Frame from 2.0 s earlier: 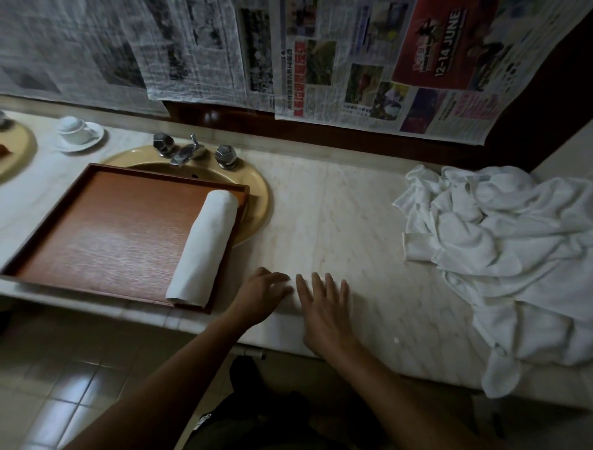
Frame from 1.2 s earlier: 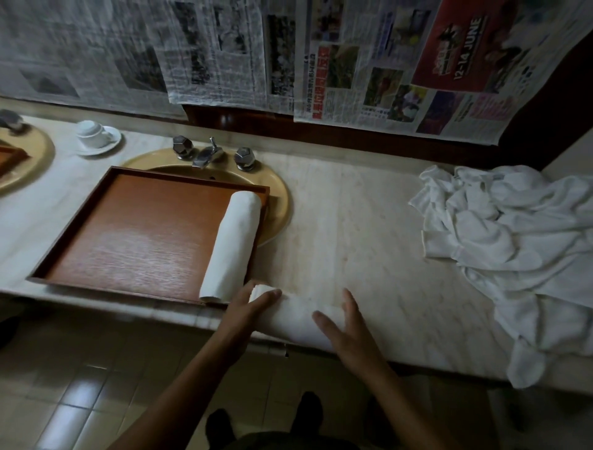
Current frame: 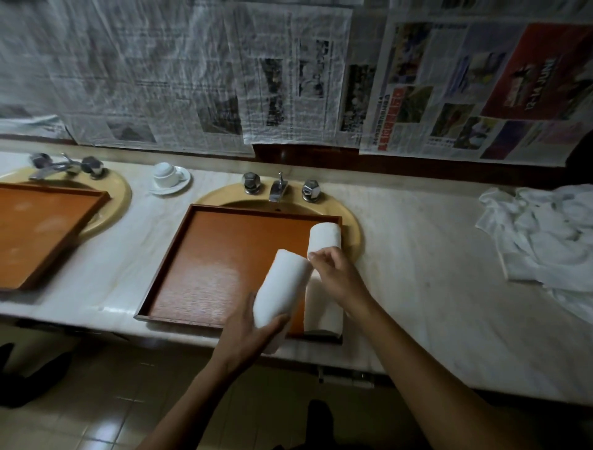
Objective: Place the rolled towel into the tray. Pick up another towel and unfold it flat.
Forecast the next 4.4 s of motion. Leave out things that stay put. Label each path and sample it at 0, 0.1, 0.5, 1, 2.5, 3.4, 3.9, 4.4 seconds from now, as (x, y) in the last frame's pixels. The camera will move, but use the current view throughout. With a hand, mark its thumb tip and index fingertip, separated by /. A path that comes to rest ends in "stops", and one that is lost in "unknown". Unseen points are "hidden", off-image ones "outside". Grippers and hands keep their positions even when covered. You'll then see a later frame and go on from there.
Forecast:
short rolled white towel: (280, 295) (278, 286) (290, 290) (290, 289) (286, 283) stops
left hand: (290, 317)/(268, 292) (289, 298)/(269, 283) (297, 289)/(285, 297) (290, 304)/(278, 275) (280, 314)/(277, 290) (533, 247)/(546, 238) outside outside
right hand: (311, 251)/(314, 255) (321, 264)/(329, 257) (326, 299)/(339, 285) (322, 312)/(340, 293) (342, 335)/(353, 313) outside outside outside

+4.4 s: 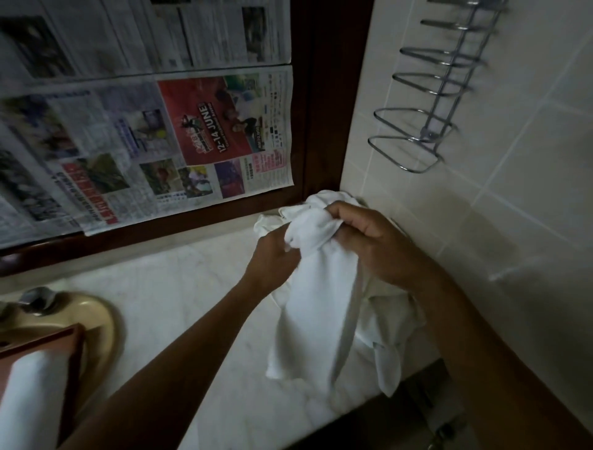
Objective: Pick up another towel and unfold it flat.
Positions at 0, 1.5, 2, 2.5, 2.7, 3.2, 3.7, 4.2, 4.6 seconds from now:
white hand towel with small label: (317, 297) outside outside outside outside (220, 375) (208, 320) (215, 328) (221, 328)
left hand: (296, 238)/(299, 236) outside outside outside outside (91, 311)/(85, 311) (117, 243)/(119, 239) (171, 268)/(158, 252) (154, 266)/(143, 257)
right hand: (329, 226)/(313, 219) outside outside outside (284, 392)/(288, 395) (260, 256)/(264, 255) (236, 213)/(235, 214) (212, 261)/(217, 239) (224, 246)/(235, 237)

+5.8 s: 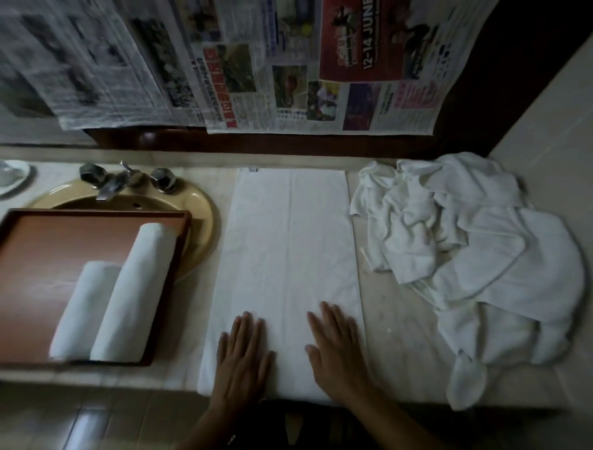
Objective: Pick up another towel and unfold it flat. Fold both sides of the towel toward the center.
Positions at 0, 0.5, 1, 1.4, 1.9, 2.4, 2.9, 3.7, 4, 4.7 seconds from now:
white hand towel with small label: (287, 283) (287, 283) (287, 283) (287, 283) (280, 296) (280, 288) (269, 289) (267, 282) (268, 283) (269, 286)
left hand: (268, 352)/(259, 324) (229, 367)/(227, 344) (223, 383)/(221, 356) (263, 342)/(258, 323) (359, 303)/(345, 284) (365, 289)/(343, 285) (310, 258)/(310, 271) (220, 253)/(219, 260) (217, 260)/(215, 268) (228, 268)/(226, 277)
right hand: (309, 345)/(312, 313) (330, 341)/(337, 311) (326, 354)/(334, 322) (339, 304)/(340, 289) (350, 192)/(354, 190) (342, 167)/(344, 169) (321, 157)/(316, 152) (253, 177)/(257, 179) (253, 176)/(258, 177) (255, 209)/(252, 195)

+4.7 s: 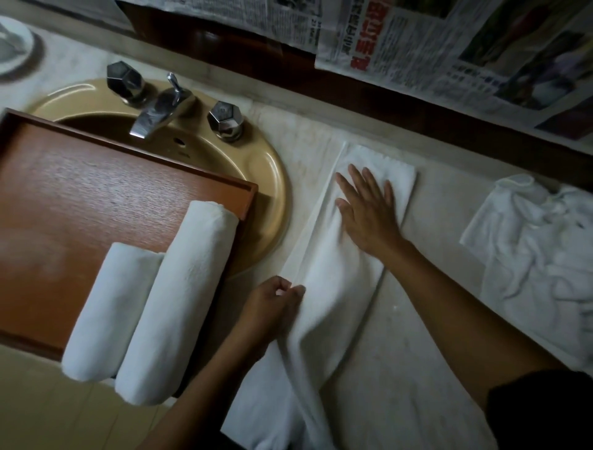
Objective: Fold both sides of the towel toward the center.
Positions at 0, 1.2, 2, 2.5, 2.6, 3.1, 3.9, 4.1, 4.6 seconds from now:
white hand towel with small label: (326, 292) (319, 294) (312, 288) (304, 299) (301, 296) (304, 295) (320, 284) (317, 292) (328, 299)
left hand: (299, 285)/(294, 296) (267, 330)/(257, 342) (266, 398)/(263, 401) (206, 447)/outside outside outside (215, 414)/(215, 419) (229, 415)/(221, 420) (263, 447)/(273, 417)
right hand: (343, 200)/(342, 175) (323, 246)/(324, 215) (303, 295)/(292, 264) (303, 294)/(292, 264) (303, 294)/(293, 264) (302, 292)/(293, 263) (277, 446)/outside outside outside

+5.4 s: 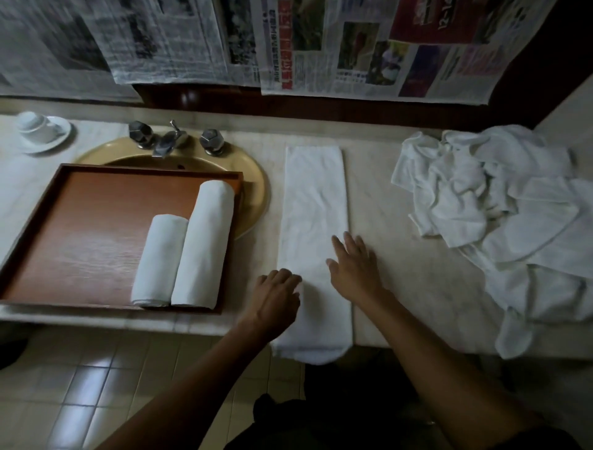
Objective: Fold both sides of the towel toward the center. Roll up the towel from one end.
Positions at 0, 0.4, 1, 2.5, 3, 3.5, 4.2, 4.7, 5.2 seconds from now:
white hand towel with small label: (313, 251) (313, 251) (313, 251) (316, 219) (317, 216) (313, 216) (315, 223) stops
left hand: (298, 290)/(301, 273) (316, 256)/(311, 234) (316, 254)/(311, 231) (322, 273)/(315, 245) (322, 272)/(317, 244) (282, 281)/(272, 278) (281, 291)/(269, 290) (283, 307)/(275, 292) (300, 276)/(289, 246)
right hand: (330, 259)/(336, 236) (298, 196)/(296, 179) (296, 199)/(293, 184) (302, 179)/(297, 165) (300, 169)/(298, 156) (336, 295)/(346, 281) (339, 308)/(349, 306) (331, 323)/(336, 292) (340, 278)/(353, 253)

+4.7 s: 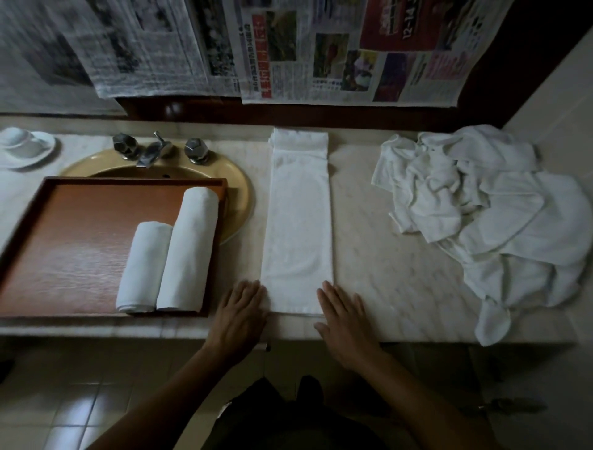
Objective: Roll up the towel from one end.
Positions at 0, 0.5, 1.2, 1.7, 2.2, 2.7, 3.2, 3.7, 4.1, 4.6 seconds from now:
white hand towel with small label: (298, 225) (298, 225) (298, 219) (302, 235) (302, 238) (302, 239) (301, 236) stops
left hand: (268, 308)/(261, 294) (284, 277)/(273, 248) (286, 316)/(291, 298) (271, 342)/(288, 324) (271, 325)/(270, 315) (270, 314)/(273, 313) (268, 356)/(283, 324) (275, 318)/(281, 311) (275, 304)/(275, 303) (279, 334)/(289, 317)
right hand: (317, 321)/(321, 291) (325, 277)/(336, 253) (316, 303)/(311, 292) (332, 341)/(322, 332) (330, 323)/(334, 317) (307, 336)/(296, 327) (309, 331)/(300, 320) (311, 320)/(307, 313) (319, 317)/(309, 310) (316, 325)/(306, 311)

